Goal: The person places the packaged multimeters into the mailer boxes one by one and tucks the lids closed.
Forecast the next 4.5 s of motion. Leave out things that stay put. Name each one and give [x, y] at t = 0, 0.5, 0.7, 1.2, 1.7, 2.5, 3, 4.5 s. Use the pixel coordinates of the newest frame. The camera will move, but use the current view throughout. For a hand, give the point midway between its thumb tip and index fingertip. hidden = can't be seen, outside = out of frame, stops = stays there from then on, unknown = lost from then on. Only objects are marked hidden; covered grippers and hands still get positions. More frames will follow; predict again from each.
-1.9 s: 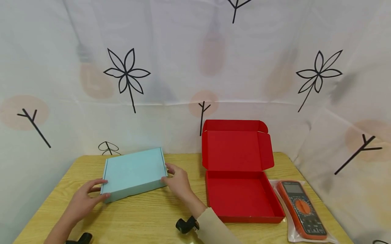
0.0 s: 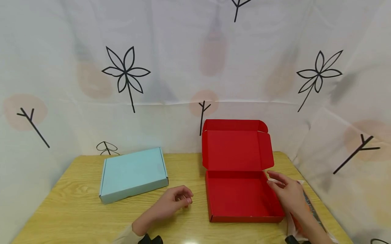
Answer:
orange multimeter in plastic bag: [309, 206] [309, 206] [309, 206] [300, 209] [302, 210] [302, 209] [304, 202] [271, 182]
left hand: [197, 200] [212, 197] [214, 191] [217, 190] stops
right hand: [273, 177] [297, 186] [295, 188] [295, 191] [297, 196] [299, 195] [303, 187] [266, 173]

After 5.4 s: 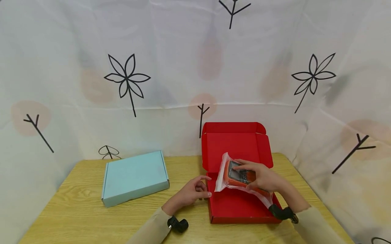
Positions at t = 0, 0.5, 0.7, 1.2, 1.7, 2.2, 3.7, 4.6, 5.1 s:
orange multimeter in plastic bag: [245, 180] [243, 187] [243, 191] stops
red mailer box: [238, 157] [238, 157] [238, 157] [238, 157] [238, 157] [238, 157] [238, 157] [236, 167] [235, 166]
left hand: [217, 188] [217, 188] [217, 187] [216, 187] [217, 187] [217, 187] [205, 163] [212, 160] [212, 162]
right hand: [245, 180] [242, 190] [241, 194] [239, 198] [240, 196] [240, 193] [289, 161] [278, 162] [275, 160]

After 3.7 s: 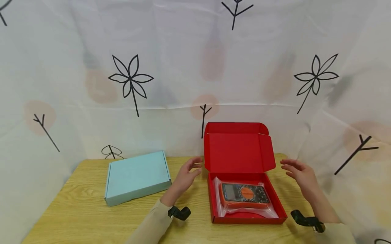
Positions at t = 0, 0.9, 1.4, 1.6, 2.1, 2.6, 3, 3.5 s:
red mailer box: [241, 175] [239, 172] [238, 171] [238, 170] stops
left hand: [207, 164] [213, 161] [214, 162] [214, 162] stops
right hand: [291, 162] [279, 162] [276, 161] [276, 161] [276, 162] [274, 168] stops

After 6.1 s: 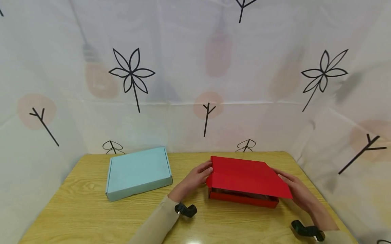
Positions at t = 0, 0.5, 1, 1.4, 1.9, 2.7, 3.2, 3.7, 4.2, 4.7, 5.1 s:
left hand: [218, 165] [219, 165] [219, 168] [219, 169] [218, 168] [217, 171] [215, 180] [212, 190] [212, 195] stops

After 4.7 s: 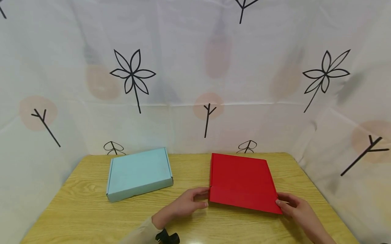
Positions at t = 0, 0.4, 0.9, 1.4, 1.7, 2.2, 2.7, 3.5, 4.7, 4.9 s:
left hand: [216, 197] [216, 196] [216, 195] [217, 184] [220, 184] stops

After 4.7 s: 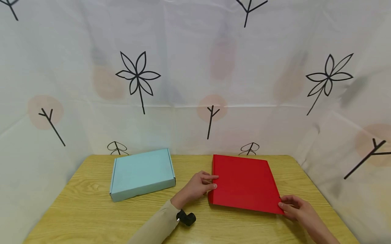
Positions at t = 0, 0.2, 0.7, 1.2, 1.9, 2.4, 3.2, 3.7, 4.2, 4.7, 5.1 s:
left hand: [223, 183] [223, 183] [223, 185] [221, 192] [221, 195] [221, 194] [222, 195] [223, 193] [222, 190] stops

